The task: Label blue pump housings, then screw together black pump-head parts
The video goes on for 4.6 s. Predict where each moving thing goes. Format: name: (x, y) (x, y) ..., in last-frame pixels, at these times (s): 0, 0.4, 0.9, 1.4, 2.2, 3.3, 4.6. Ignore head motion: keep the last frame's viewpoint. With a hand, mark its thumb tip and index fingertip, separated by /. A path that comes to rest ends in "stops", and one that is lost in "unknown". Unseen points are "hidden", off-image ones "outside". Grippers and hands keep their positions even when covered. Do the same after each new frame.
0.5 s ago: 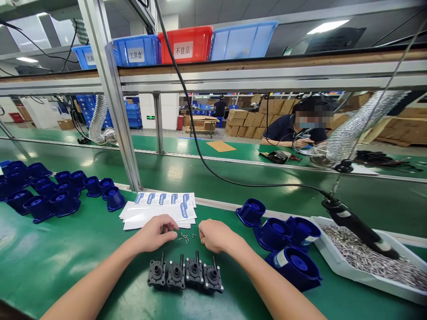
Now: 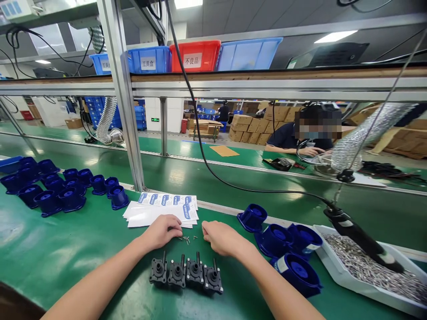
left hand: (182, 233)/(182, 237) (163, 251)/(171, 262) (155, 280)/(168, 281) (164, 278)/(180, 273) (165, 238)/(172, 242) (154, 257)/(151, 260) (153, 272)/(153, 252)
right hand: (208, 240)/(206, 243) (190, 285)/(182, 287) (188, 285)/(180, 272) (208, 248)/(207, 243) (199, 238)/(192, 237) (170, 259)/(167, 272) (199, 241)/(194, 242)

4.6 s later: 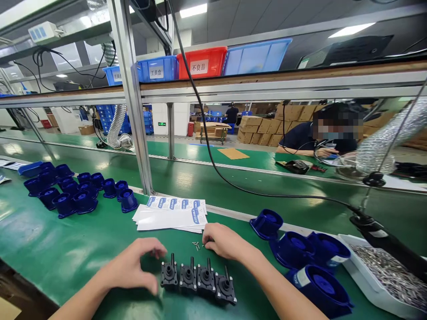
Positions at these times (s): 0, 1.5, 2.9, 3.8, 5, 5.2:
black electric screwdriver: (390, 246) (390, 246) (390, 246) outside (291, 233) (276, 228)
black pump head: (225, 288) (225, 288) (225, 288) (225, 288) (240, 273) (235, 268)
black pump head: (206, 280) hidden (204, 284) hidden (192, 253) (192, 253)
black pump head: (169, 275) (169, 275) (157, 262) (155, 260) (160, 257) (160, 257)
left hand: (162, 278)/(162, 257) (153, 283)/(158, 283) outside/(213, 263) (191, 286)/(211, 248) (232, 286)/(242, 254) (237, 279)/(235, 256)
right hand: (209, 248)/(203, 248) (175, 289)/(178, 292) (330, 207)/(362, 194) (398, 198)/(418, 206) (284, 213)/(285, 211) (269, 210)/(274, 211)

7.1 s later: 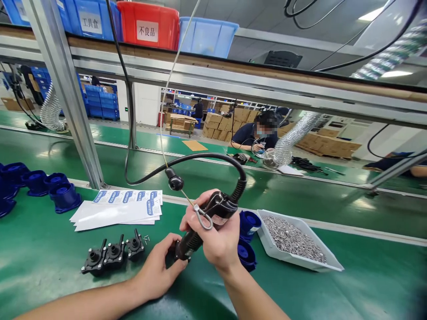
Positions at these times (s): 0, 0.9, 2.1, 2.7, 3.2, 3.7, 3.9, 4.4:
black electric screwdriver: (207, 224) (195, 226) (199, 211) (198, 216) (218, 216) (212, 216) (205, 214) (203, 212)
black pump head: (180, 254) (178, 254) (183, 254) (181, 254) (179, 241) stops
left hand: (186, 259)/(185, 253) (186, 262)/(185, 252) (188, 266)/(187, 254) (191, 267)/(189, 251) (185, 252)/(184, 241) stops
right hand: (189, 209)/(200, 207) (172, 223)/(186, 216) (185, 199)/(195, 195) (181, 206)/(193, 204) (199, 202)/(210, 202) (193, 205)/(203, 204) (185, 207)/(197, 205) (183, 206)/(195, 208)

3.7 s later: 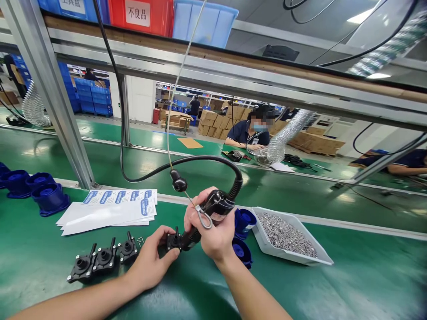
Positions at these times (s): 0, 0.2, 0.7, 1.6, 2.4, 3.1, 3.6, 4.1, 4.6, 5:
black electric screwdriver: (207, 218) (201, 215) (198, 213) (233, 220) (207, 208) (202, 212) (203, 220) (191, 219) (192, 220) (187, 222)
black pump head: (173, 242) (173, 241) (175, 243) (190, 248) stops
black pump head: (127, 251) (127, 251) (127, 251) (171, 247) (175, 245) (174, 248) (172, 250) (169, 251) stops
left hand: (180, 248)/(177, 239) (179, 249)/(177, 237) (180, 249)/(176, 239) (158, 258)/(175, 232) (175, 252)/(178, 239) (177, 254)/(178, 242) (178, 255)/(180, 247) stops
right hand: (187, 206)/(198, 204) (179, 208)/(192, 205) (177, 207)/(190, 208) (210, 200)/(224, 200) (189, 195)/(201, 194) (184, 199)/(196, 199) (184, 205)/(197, 201) (168, 211)/(182, 207) (165, 220)/(180, 213) (169, 213)/(181, 209)

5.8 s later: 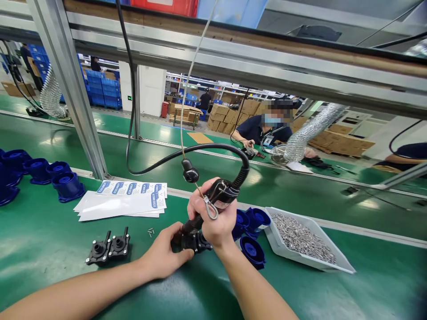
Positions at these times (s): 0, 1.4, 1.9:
black electric screwdriver: (210, 206) (224, 215) (217, 213)
black pump head: (186, 243) (182, 235) (181, 235)
left hand: (192, 254)/(191, 241) (186, 242)/(185, 231) (190, 243)/(184, 231)
right hand: (187, 200)/(203, 195) (200, 200)/(216, 200) (195, 203)/(207, 204)

